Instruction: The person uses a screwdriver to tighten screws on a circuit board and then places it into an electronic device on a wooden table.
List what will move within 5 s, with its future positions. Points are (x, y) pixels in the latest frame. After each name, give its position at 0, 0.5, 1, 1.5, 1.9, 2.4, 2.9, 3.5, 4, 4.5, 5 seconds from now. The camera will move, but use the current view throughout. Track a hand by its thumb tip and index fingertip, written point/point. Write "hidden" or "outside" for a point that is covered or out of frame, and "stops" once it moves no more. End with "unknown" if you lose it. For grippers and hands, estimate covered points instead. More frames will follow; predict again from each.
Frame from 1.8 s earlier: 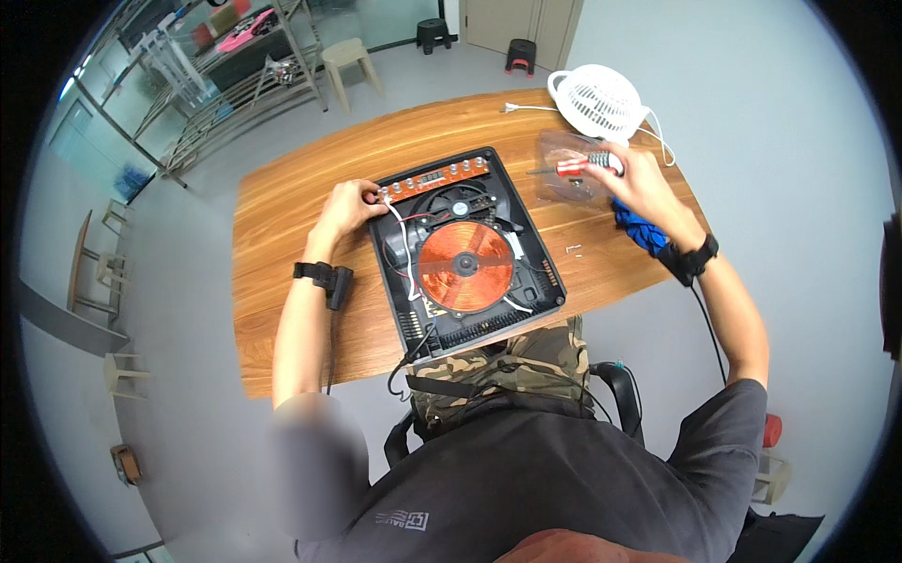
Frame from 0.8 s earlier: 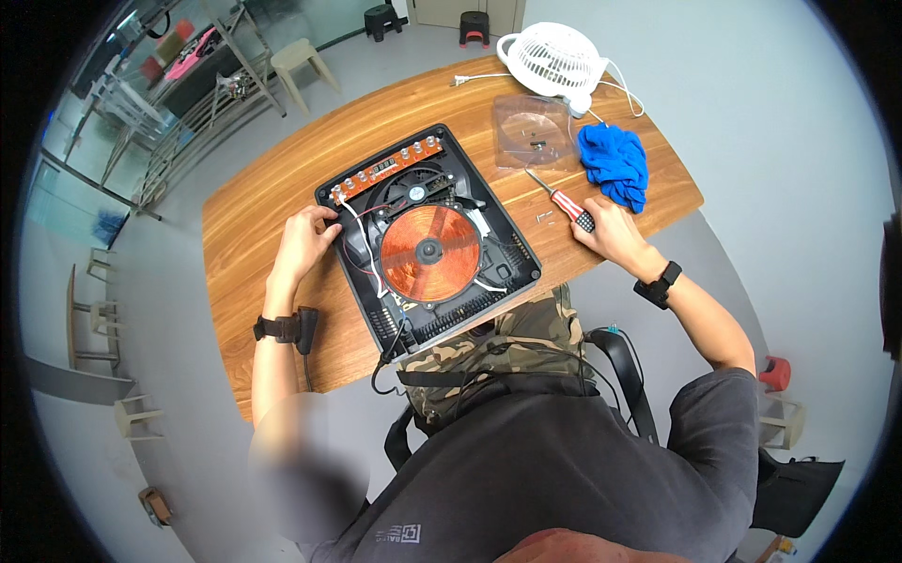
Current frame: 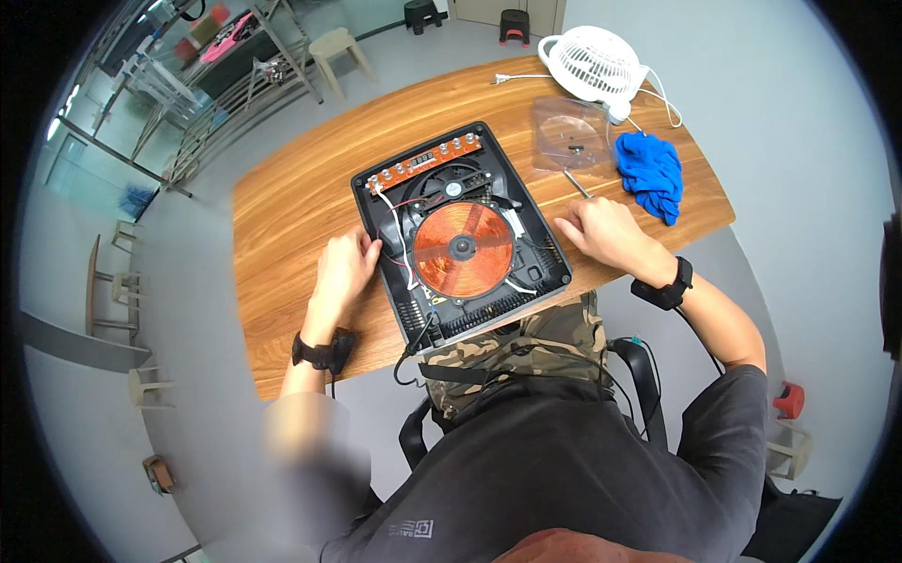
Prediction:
screwdriver with stars-and-stripes handle: (585, 194) (585, 194) (585, 194) (603, 205) (627, 165) (650, 174) (641, 169) (594, 193) (581, 195) (546, 195) (546, 195)
left hand: (377, 243)/(365, 248) (377, 250)/(365, 265) (375, 249)/(361, 260) (404, 209)/(391, 211) (446, 208)/(434, 205) (542, 188)/(540, 184) (545, 199)/(536, 191) (360, 225)/(349, 234) (384, 253)/(375, 268) (392, 259)/(380, 277) (372, 256)/(377, 272)
right hand: (561, 224)/(583, 226) (543, 231)/(565, 235) (585, 213)/(599, 208) (612, 229)/(625, 218) (642, 180)/(650, 171) (651, 174)/(655, 159) (633, 177)/(643, 160) (605, 213)/(611, 198) (599, 218)/(613, 204) (543, 197)/(567, 199) (533, 219)/(553, 212)

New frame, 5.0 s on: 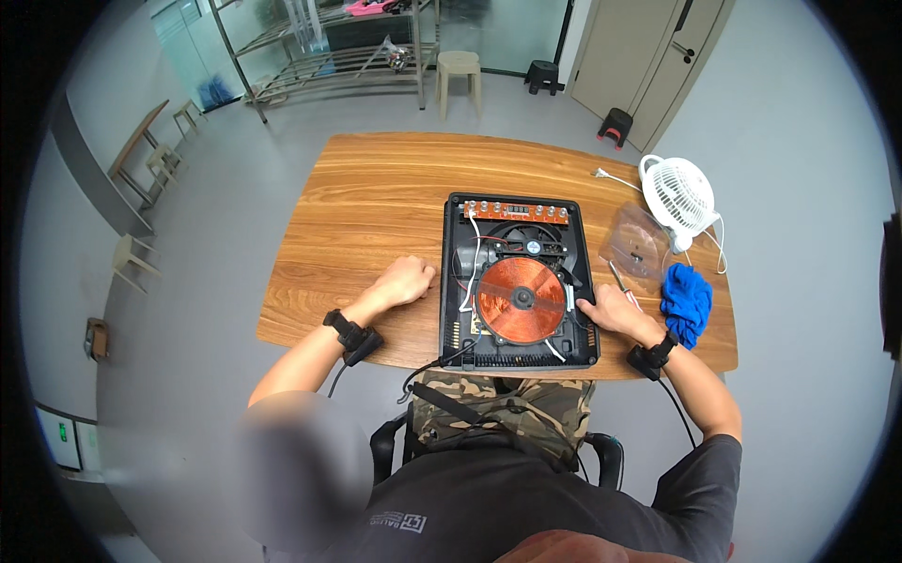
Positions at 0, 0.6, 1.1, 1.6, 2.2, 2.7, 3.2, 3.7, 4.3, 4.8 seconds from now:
black induction cooker base with copper coil: (519, 283) (519, 284) (522, 281) (529, 287) (537, 287) (545, 284) (539, 298) (496, 291) (417, 265) (387, 272)
black power cord: (407, 381) (407, 381) (407, 381) (393, 364) (388, 374) (388, 384) (386, 408) (379, 416) (377, 399) (375, 392)
left hand: (432, 267)/(427, 283) (438, 272)/(434, 286) (450, 278)/(438, 286) (458, 273)/(444, 276) (463, 289)/(454, 296) (474, 297)/(465, 300) (507, 265)/(504, 269) (528, 215)/(516, 241) (396, 191)/(391, 215) (341, 219)/(330, 235)
right hand: (579, 302)/(596, 303) (576, 301)/(595, 304) (589, 289)/(598, 293) (598, 297)/(609, 303) (611, 292)/(622, 300) (613, 284)/(625, 289) (606, 276)/(622, 281) (522, 253)/(529, 245) (492, 265)/(518, 285) (453, 285)/(474, 318)

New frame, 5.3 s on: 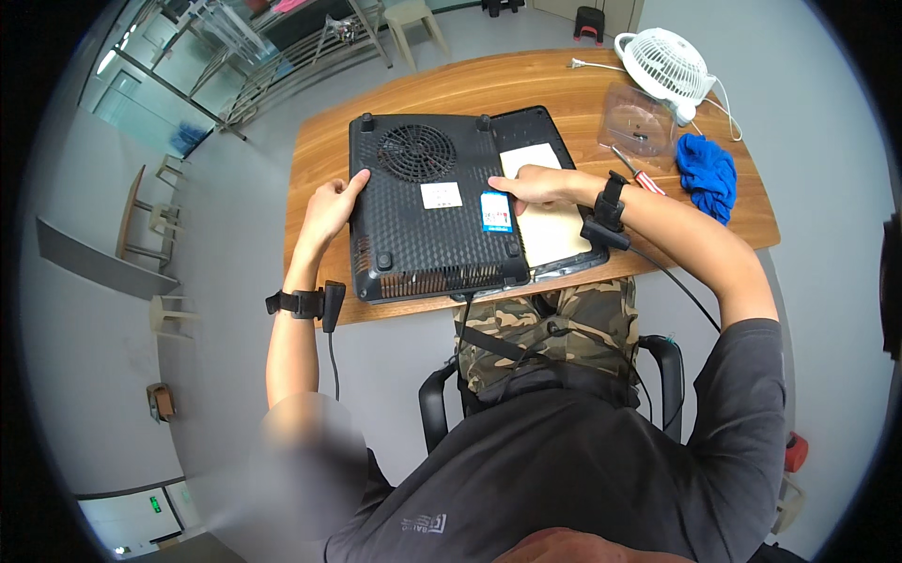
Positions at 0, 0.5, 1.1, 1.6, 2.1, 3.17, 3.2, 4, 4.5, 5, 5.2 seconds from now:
black induction cooker base with copper coil: (434, 207) (440, 206) (448, 209) (461, 199) (463, 203) (457, 200) stops
black power cord: (464, 325) (462, 325) (466, 326) (456, 326) (421, 344) (440, 335) stops
left hand: (365, 172)/(354, 202) (373, 184)/(360, 207) (380, 195)/(372, 215) (380, 180)/(371, 205) (384, 180)/(378, 220) (383, 187)/(374, 209) (383, 186)/(372, 207) (384, 185)/(369, 195) (388, 189)/(368, 195) (473, 289)/(459, 226) (467, 300)/(469, 233)
right hand: (487, 183)/(517, 213) (487, 177)/(518, 201) (488, 173)/(511, 194) (505, 157)/(532, 180) (518, 158)/(552, 176) (505, 158)/(550, 171) (505, 158)/(550, 171) (501, 154)/(534, 176) (499, 151)/(538, 172) (499, 149)/(533, 178) (498, 144)/(537, 182)

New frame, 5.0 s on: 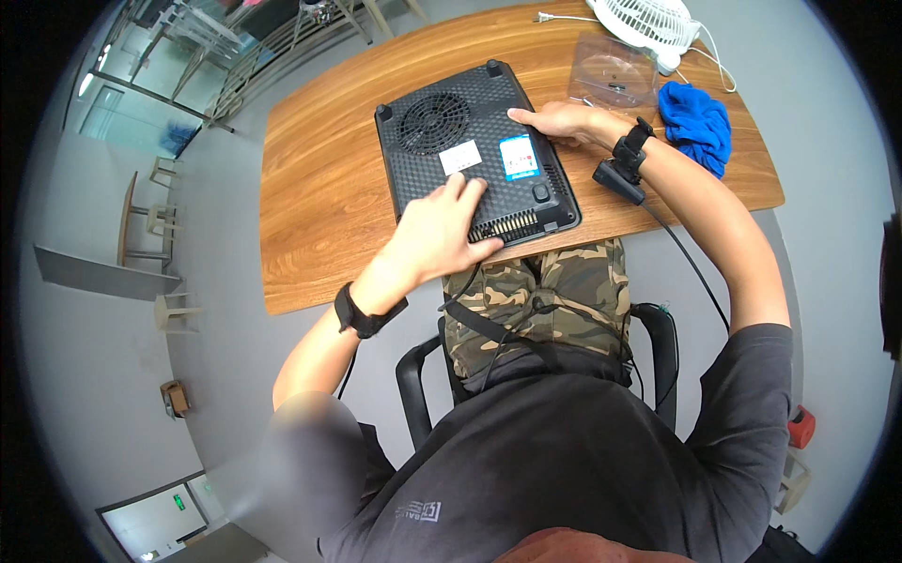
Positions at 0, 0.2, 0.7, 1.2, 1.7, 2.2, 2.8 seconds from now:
black power cord: (464, 289) (464, 289) (464, 289) (464, 289) (464, 289) (469, 298) (557, 280)
left hand: (494, 240)/(478, 184) (487, 252)/(487, 190) (502, 251)/(508, 192) (496, 247)/(497, 200) (494, 245)/(498, 189) stops
right hand: (506, 115)/(537, 141) (505, 111)/(542, 144) (507, 116)/(538, 132) (555, 137)/(572, 138) (528, 280)/(529, 270) (490, 283)/(489, 271) (574, 270)/(575, 262)

